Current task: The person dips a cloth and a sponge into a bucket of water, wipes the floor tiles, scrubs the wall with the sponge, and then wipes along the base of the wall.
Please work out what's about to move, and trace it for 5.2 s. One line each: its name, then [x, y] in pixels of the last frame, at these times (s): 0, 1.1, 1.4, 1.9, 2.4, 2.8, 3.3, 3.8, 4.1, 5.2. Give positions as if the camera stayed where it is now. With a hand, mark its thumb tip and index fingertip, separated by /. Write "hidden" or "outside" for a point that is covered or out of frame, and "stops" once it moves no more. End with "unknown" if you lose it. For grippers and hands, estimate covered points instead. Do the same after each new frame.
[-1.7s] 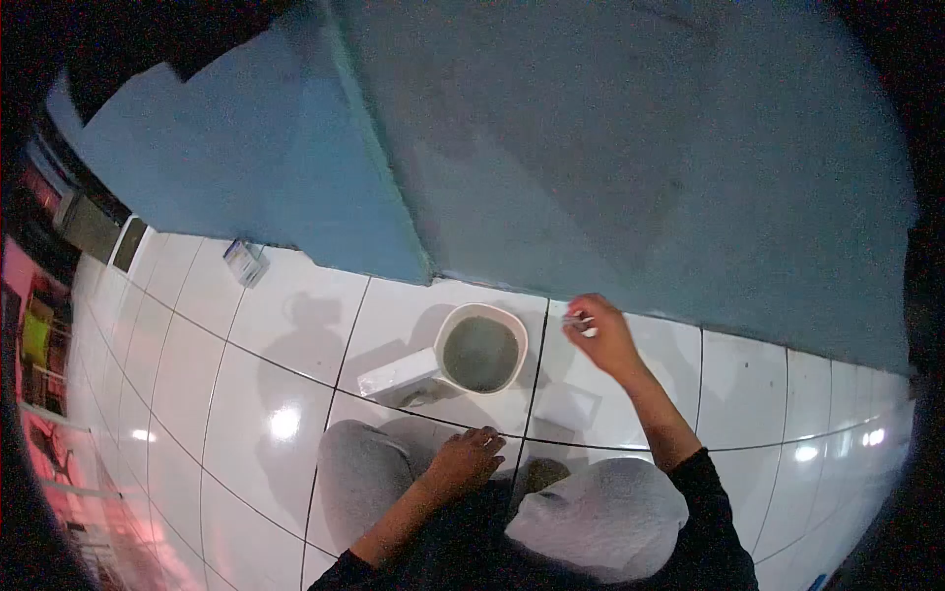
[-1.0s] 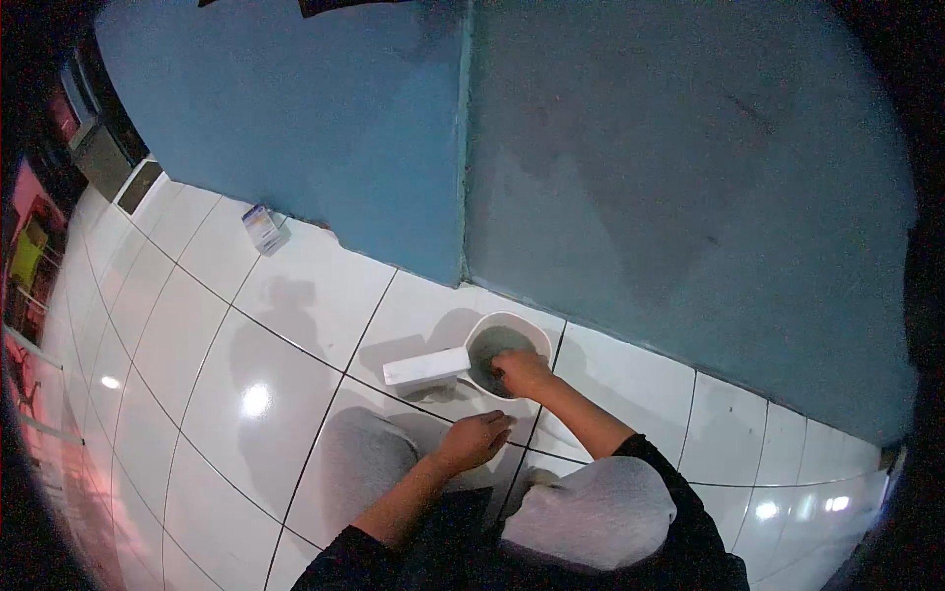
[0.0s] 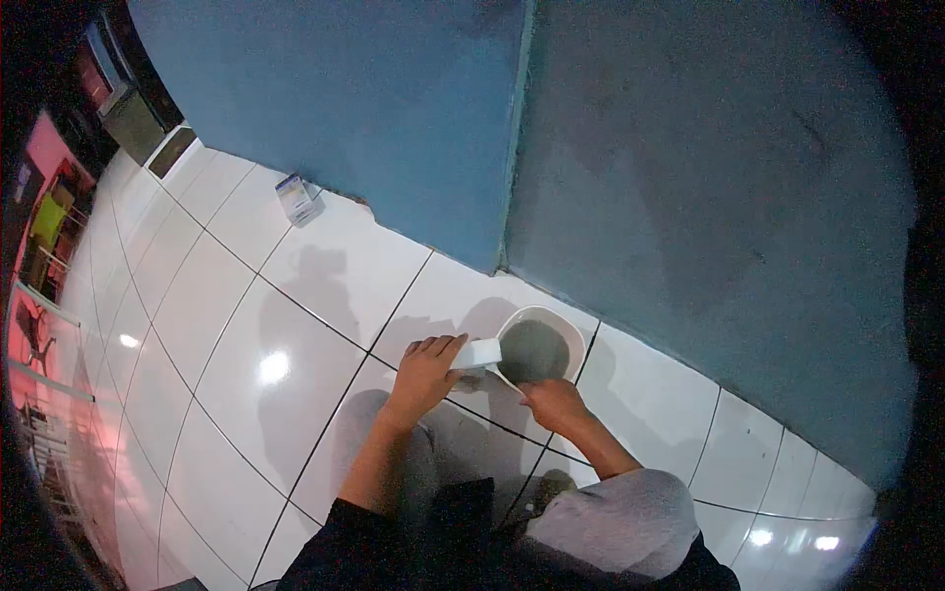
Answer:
white plastic water dipper: [539, 350] [539, 353] [540, 352] [539, 353] [543, 350] [543, 350] [526, 355] [509, 390] stops
grey cloth: [470, 381] [470, 381] [456, 371] [453, 367] [454, 370] [454, 370] [452, 430] [463, 446] [488, 425] [556, 347]
white rectangular sponge: [471, 355] [414, 342] [411, 344] [406, 347] stops
small crumpled white wad: hidden hidden hidden hidden [508, 367] [483, 365] [479, 400] [481, 451] [489, 450] [489, 450]
cigarette: hidden hidden hidden [458, 332] hidden hidden hidden hidden [476, 411] [436, 339]
left hand: [459, 371]/[463, 332] [414, 334]/[407, 311] [462, 348]/[486, 343] [465, 338]/[463, 334] [465, 415]/[471, 399] [474, 447]/[482, 428] [434, 425]/[432, 411] [447, 427]/[450, 419] [482, 415]/[484, 405] [439, 341]/[436, 326]
right hand: [522, 401]/[523, 389] [546, 400]/[531, 393] [553, 396]/[533, 394] [544, 389]/[535, 385] [506, 371]/[503, 359] [495, 382]/[479, 363] [501, 409]/[479, 399] [515, 453]/[482, 456] [544, 442]/[542, 425] [533, 369]/[520, 347]

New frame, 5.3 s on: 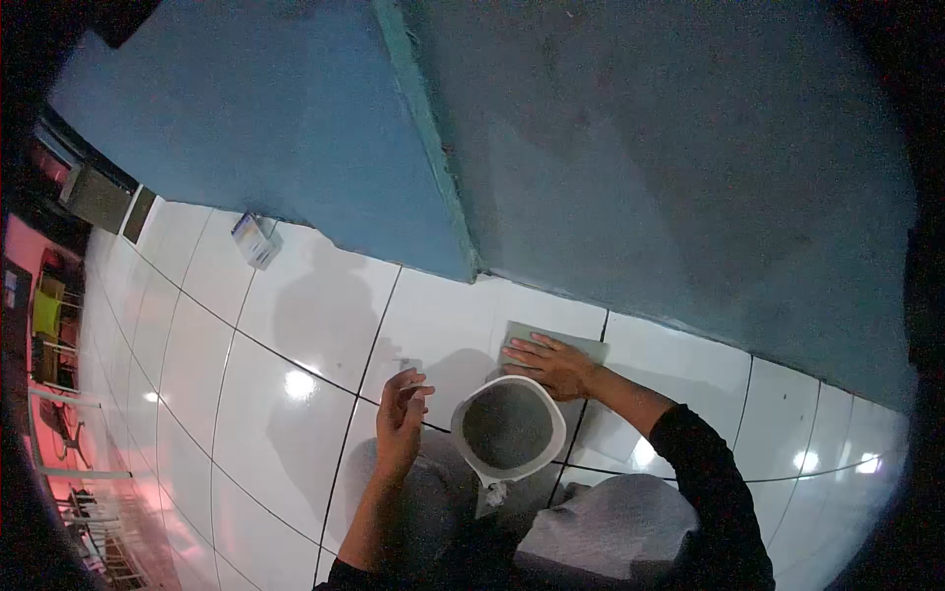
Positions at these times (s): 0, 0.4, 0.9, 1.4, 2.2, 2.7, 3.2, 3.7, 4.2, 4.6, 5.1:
grey cloth: [555, 350] [505, 315] [599, 341] [690, 371] [737, 396] [645, 368] [724, 393] [730, 434] [498, 419] [507, 393] [506, 394]
cigarette: [412, 387] [429, 383] [514, 420] [616, 455] [591, 488] [545, 477] [495, 462] [441, 443] [441, 434] hidden hidden
left hand: [420, 390]/[416, 370] [433, 387]/[428, 368] [533, 428]/[540, 403] [610, 464]/[628, 440] [578, 492]/[594, 473] [570, 492]/[581, 477] [556, 486]/[568, 467] [441, 444]/[442, 423] [447, 434]/[444, 413] [499, 420]/[496, 411] [500, 420]/[499, 422]
right hand: [529, 386]/[507, 364] [483, 328]/[474, 297] [580, 342]/[580, 309] [679, 366]/[688, 337] [735, 381]/[751, 366] [630, 374]/[641, 344] [722, 382]/[737, 364] [745, 418]/[739, 414] [511, 439]/[475, 407] [518, 418]/[520, 405] [521, 422]/[515, 410]

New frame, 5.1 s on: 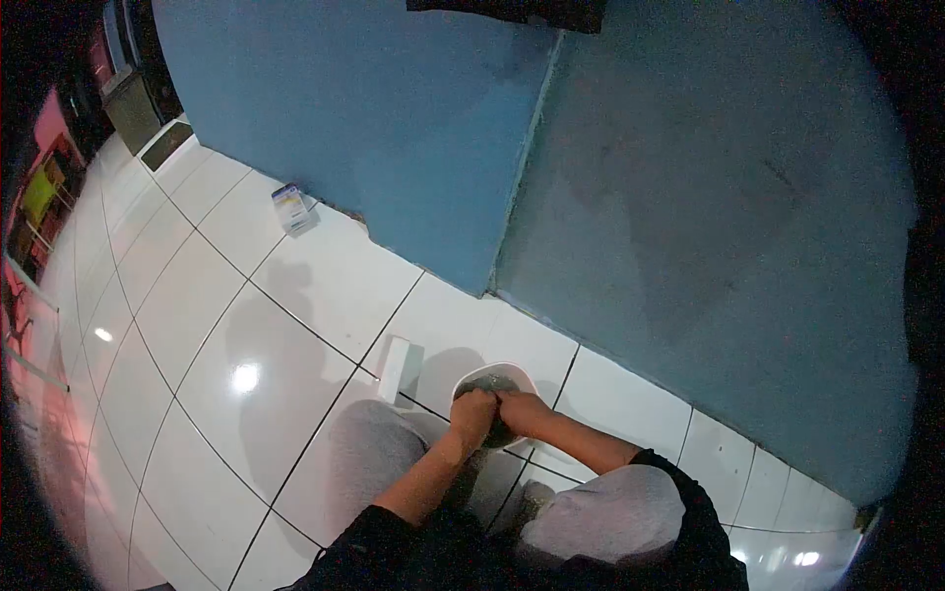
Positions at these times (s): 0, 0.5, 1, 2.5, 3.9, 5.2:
grey cloth: [492, 389] [495, 389] [500, 395] [503, 398] [487, 474] [452, 459]
white rectangular sponge: [563, 440] [563, 440] [563, 440] [563, 440] [563, 440] [573, 394]
left hand: [487, 404]/[485, 407] [489, 397]/[490, 389] [488, 390]/[491, 374] [506, 414]/[495, 395] [476, 485]/[471, 465] [463, 435]/[455, 403]
right hand: [504, 408]/[500, 399] [503, 413]/[500, 395] [503, 420]/[507, 415] [511, 418]/[516, 372] [519, 486]/[515, 476] [583, 408]/[583, 372]

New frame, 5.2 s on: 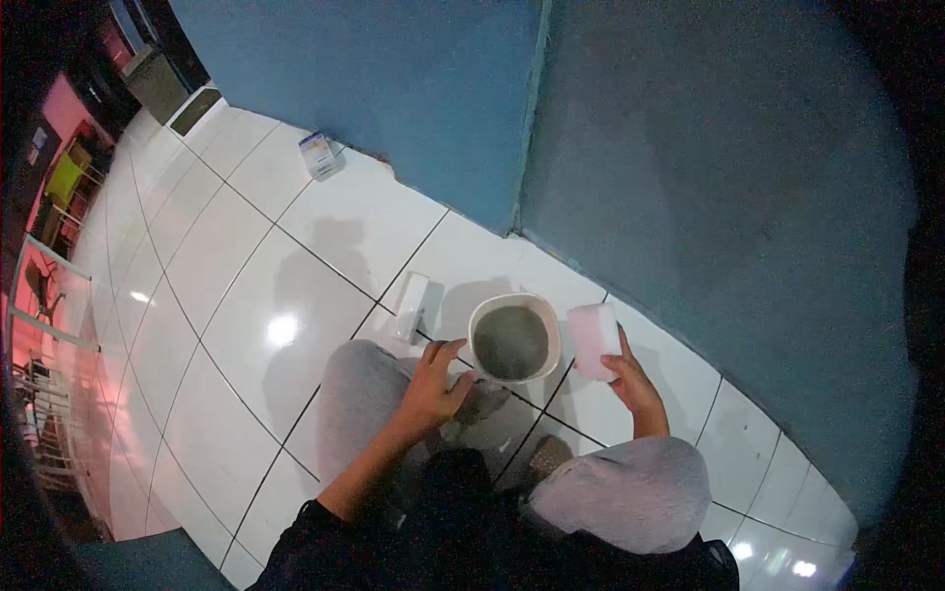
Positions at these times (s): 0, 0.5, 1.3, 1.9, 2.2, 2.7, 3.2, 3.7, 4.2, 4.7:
white rectangular sponge: [594, 341] [508, 347] [536, 321] [527, 324] [522, 325] [520, 336] [648, 310] hidden [847, 126] [860, 147]
left hand: [469, 372]/[462, 337] [460, 336]/[454, 311] [458, 329]/[453, 307] [463, 327]/[458, 306] [464, 325]/[460, 304] [454, 324]/[452, 307] [446, 330]/[447, 312] [457, 341]/[460, 321] [462, 338]/[462, 322] [466, 342]/[470, 324]
right hand: [601, 355]/[605, 317] [529, 370]/[496, 319] [566, 304]/[538, 278] [542, 287]/[523, 299] [520, 300]/[514, 301] [511, 311]/[510, 314] [652, 281]/[624, 271] unknown

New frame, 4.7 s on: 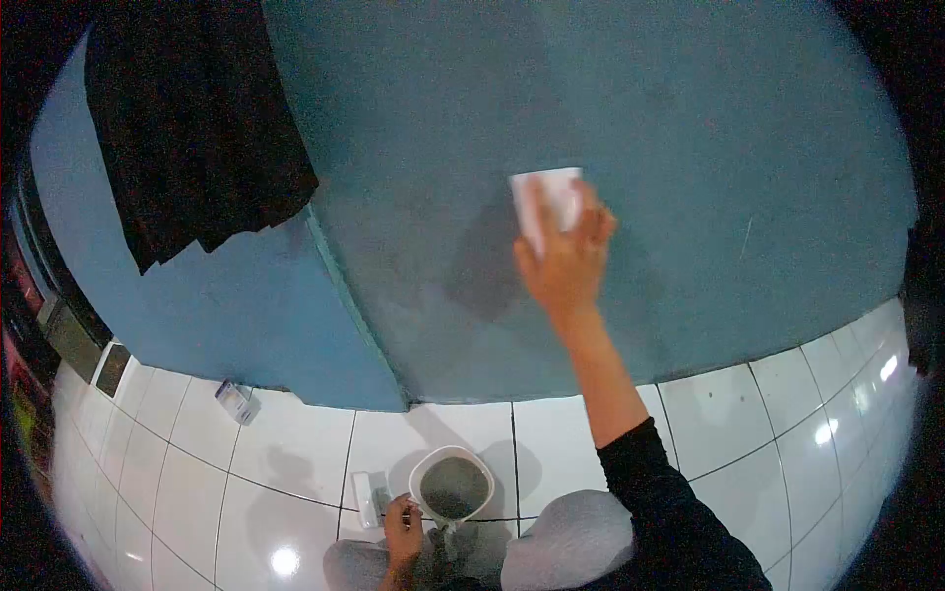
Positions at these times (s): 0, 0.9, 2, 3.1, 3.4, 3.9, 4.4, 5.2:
white rectangular sponge: [546, 207] [554, 206] [537, 204] [597, 201] [578, 202] [545, 209] [560, 210] [383, 230]
right hand: [529, 231]/[537, 178] [530, 227]/[539, 176] [520, 234]/[531, 178] [555, 227]/[574, 171] [546, 229]/[552, 174] [526, 234]/[530, 179] [542, 237]/[551, 179] [401, 253]/[361, 244]

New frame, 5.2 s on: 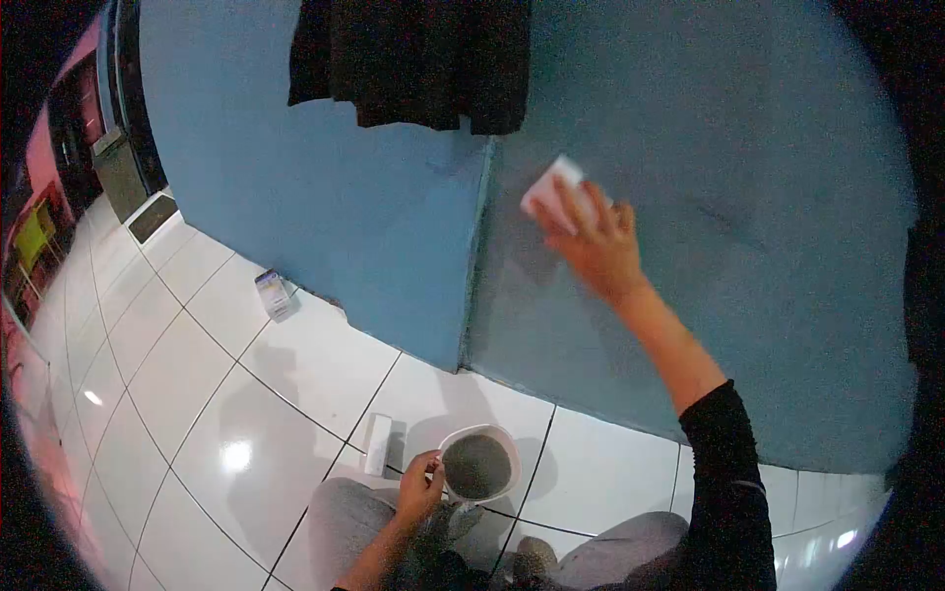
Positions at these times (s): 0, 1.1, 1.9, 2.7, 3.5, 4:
white rectangular sponge: [560, 195] [537, 323] [534, 226] [542, 198] [537, 313] [573, 245]
right hand: [562, 225]/[537, 197] [542, 329]/[519, 317] [547, 250]/[523, 224] [556, 220]/[533, 187] [546, 331]/[522, 319] [579, 273]/[559, 249]

